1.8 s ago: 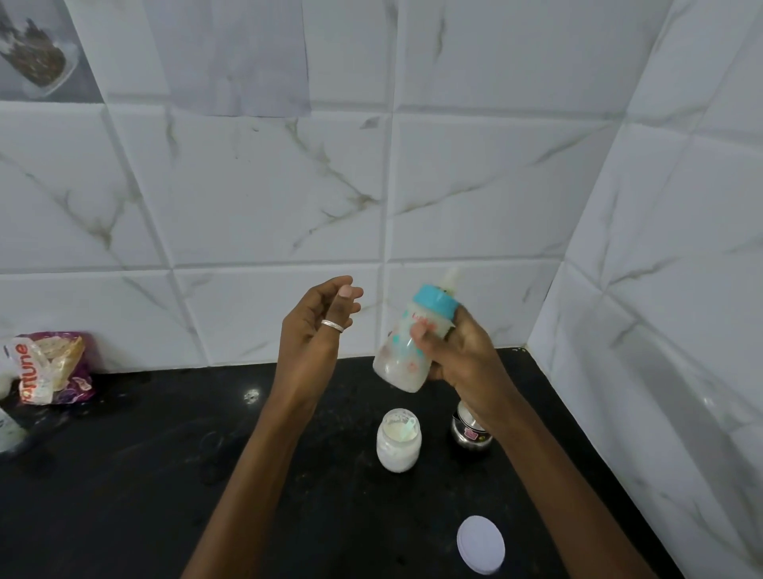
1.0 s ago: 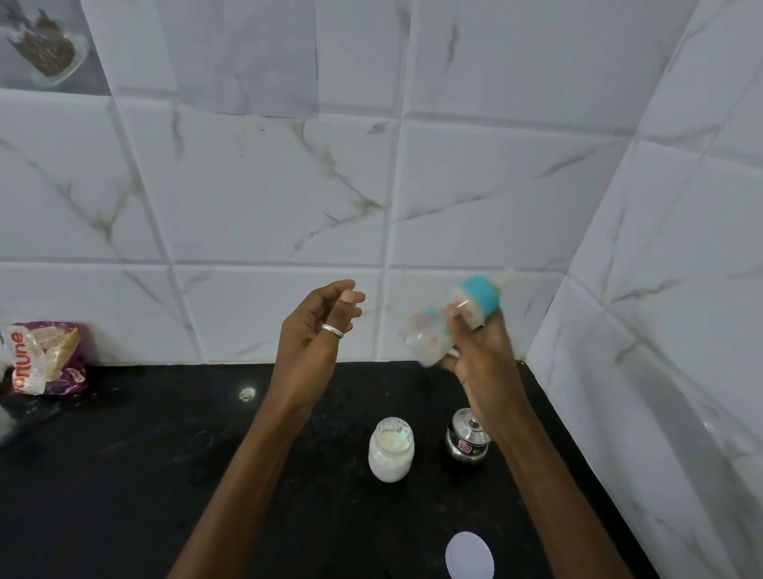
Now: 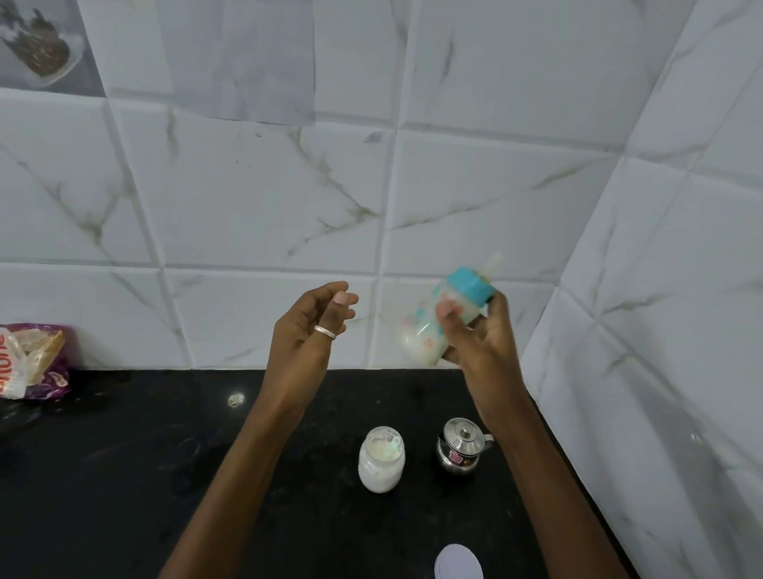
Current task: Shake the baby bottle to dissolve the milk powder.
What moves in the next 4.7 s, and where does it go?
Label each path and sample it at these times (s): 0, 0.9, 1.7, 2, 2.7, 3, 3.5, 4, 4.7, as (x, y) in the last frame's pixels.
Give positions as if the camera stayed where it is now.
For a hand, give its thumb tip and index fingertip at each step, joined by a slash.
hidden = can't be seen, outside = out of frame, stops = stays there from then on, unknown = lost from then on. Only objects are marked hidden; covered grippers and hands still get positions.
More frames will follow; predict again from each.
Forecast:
baby bottle with blue collar: (446, 316) (447, 312) (466, 307) (467, 307) (419, 344) (419, 336) (432, 323) (458, 302) (425, 327)
right hand: (436, 303)/(454, 284) (446, 300)/(457, 282) (461, 290)/(471, 283) (463, 291)/(475, 282) (420, 333)/(436, 306) (421, 325)/(437, 299) (429, 310)/(448, 293) (461, 293)/(465, 279) (431, 315)/(439, 295)

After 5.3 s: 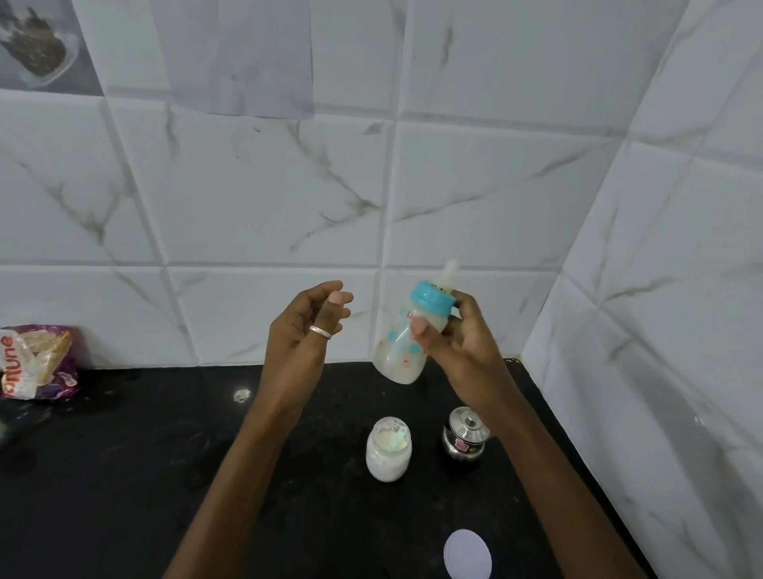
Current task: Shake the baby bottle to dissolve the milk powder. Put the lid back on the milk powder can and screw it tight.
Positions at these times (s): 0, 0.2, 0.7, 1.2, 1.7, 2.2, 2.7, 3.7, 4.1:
baby bottle with blue collar: (414, 333) (440, 308) (410, 337) (375, 362) (334, 428) (322, 439) (323, 445) (328, 450) (328, 450)
left hand: (337, 296)/(343, 286) (335, 297)/(341, 288) (332, 303)/(340, 291) (335, 340)/(343, 321) (336, 433)/(331, 395) (320, 461)/(320, 424) (316, 470)/(319, 433) (411, 559)/(390, 517) (421, 568)/(395, 526)
right hand: (421, 318)/(432, 293) (441, 303)/(449, 284) (409, 331)/(427, 302) (365, 356)/(391, 321) (324, 432)/(342, 394) (318, 449)/(319, 426) (318, 464)/(328, 432) (467, 563)/(466, 514) outside/(445, 527)

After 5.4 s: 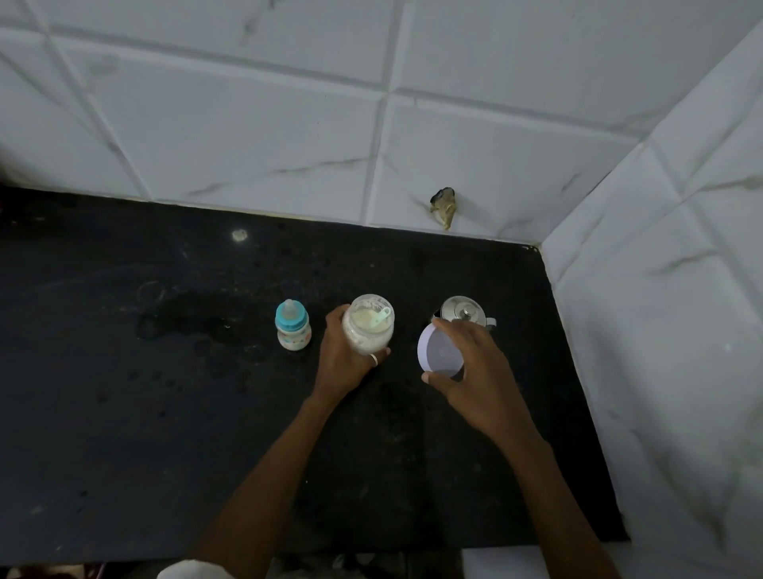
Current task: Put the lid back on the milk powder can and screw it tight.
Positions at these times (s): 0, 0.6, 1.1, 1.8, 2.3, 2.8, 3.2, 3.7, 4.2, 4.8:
clear jar of milk powder: (368, 325) (388, 218) (387, 190) (386, 217) (374, 221) (376, 237) (376, 239) (371, 240) (375, 251) (363, 253)
round pale lavender lid: (440, 350) (459, 122) (421, 118) (409, 165) (402, 168) (398, 192) (401, 195) (385, 195) (389, 207) (382, 213)
left hand: (391, 357)/(352, 309) (423, 268)/(372, 178) (428, 243)/(400, 139) (431, 262)/(395, 159) (420, 271)/(380, 141) (416, 285)/(386, 174) (416, 287)/(385, 176) (403, 296)/(352, 172) (409, 306)/(354, 178) (395, 321)/(360, 186)
right hand: (423, 376)/(435, 317) (451, 190)/(435, 59) (466, 184)/(364, 90) (386, 204)/(359, 116) (442, 232)/(332, 120) (329, 173)/(390, 139) (427, 234)/(339, 148) (351, 209)/(343, 102) (336, 223)/(358, 154) (337, 264)/(305, 132)

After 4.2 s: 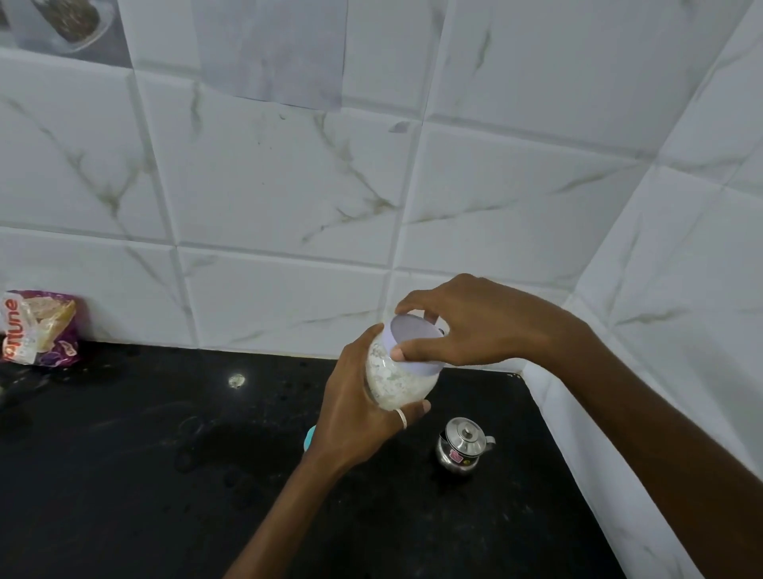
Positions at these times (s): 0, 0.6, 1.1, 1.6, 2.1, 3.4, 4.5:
clear jar of milk powder: (402, 370) (396, 371) (395, 364) (394, 366) (393, 359) (405, 435) (398, 452)
round pale lavender lid: (414, 343) (412, 345) (404, 331) (400, 331) (401, 324) (403, 421) (398, 437)
left hand: (426, 406)/(388, 328) (418, 416)/(393, 332) (426, 388)/(396, 320) (425, 390)/(403, 328) (425, 389)/(386, 323) (413, 456)/(381, 412) (391, 494)/(367, 435)
right hand: (391, 351)/(393, 316) (394, 370)/(369, 308) (379, 340)/(388, 307) (375, 326)/(390, 307) (375, 336)/(391, 278) (392, 459)/(413, 411) (389, 478)/(413, 429)

